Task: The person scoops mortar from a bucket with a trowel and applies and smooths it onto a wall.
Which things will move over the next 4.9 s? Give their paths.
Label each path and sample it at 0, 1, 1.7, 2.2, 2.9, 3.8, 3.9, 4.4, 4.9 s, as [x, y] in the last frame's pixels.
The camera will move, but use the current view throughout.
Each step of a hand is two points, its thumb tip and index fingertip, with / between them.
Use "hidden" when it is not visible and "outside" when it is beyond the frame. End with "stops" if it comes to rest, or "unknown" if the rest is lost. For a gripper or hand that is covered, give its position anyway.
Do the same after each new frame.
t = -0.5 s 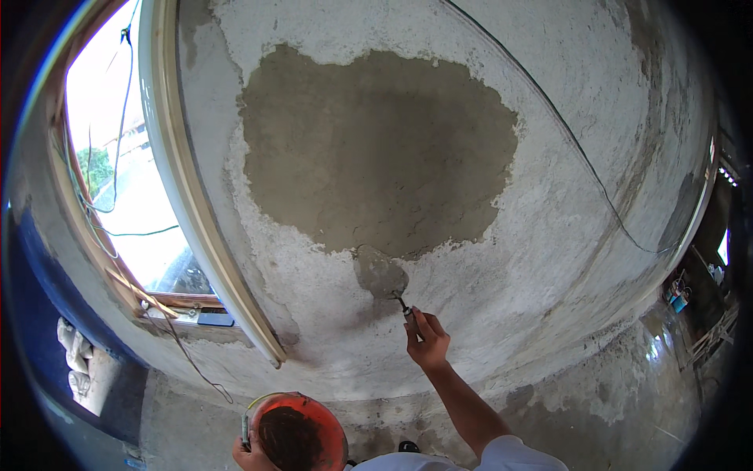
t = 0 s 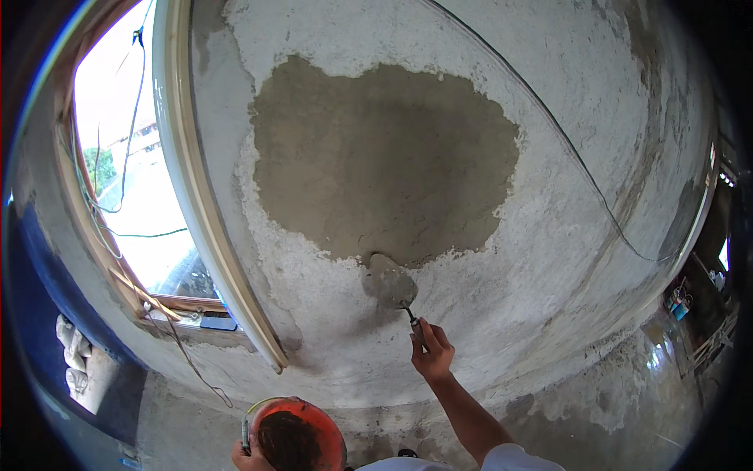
orange mortar bucket: [295, 438] [298, 440] [300, 433] [314, 431] [309, 431] [356, 411] [367, 409] [403, 406] [389, 406]
metal trowel with dark handle: [397, 291] [390, 274] [393, 301] [373, 297] [448, 261] [390, 409] [395, 408] [409, 421] [400, 388]
left hand: [250, 436]/[255, 449] [252, 436]/[256, 450] [254, 426]/[258, 439] [267, 422]/[270, 434] [263, 428]/[267, 440] [314, 400]/[314, 416] [327, 397]/[325, 413] [369, 388]/[363, 392] [361, 385]/[350, 393]
right hand: [416, 332]/[422, 316] [409, 324]/[411, 308] [420, 336]/[422, 320] [410, 333]/[408, 316] [440, 314]/[453, 298] [428, 431]/[428, 417] [432, 426]/[434, 415] [447, 438]/[442, 423] [443, 412]/[434, 394]

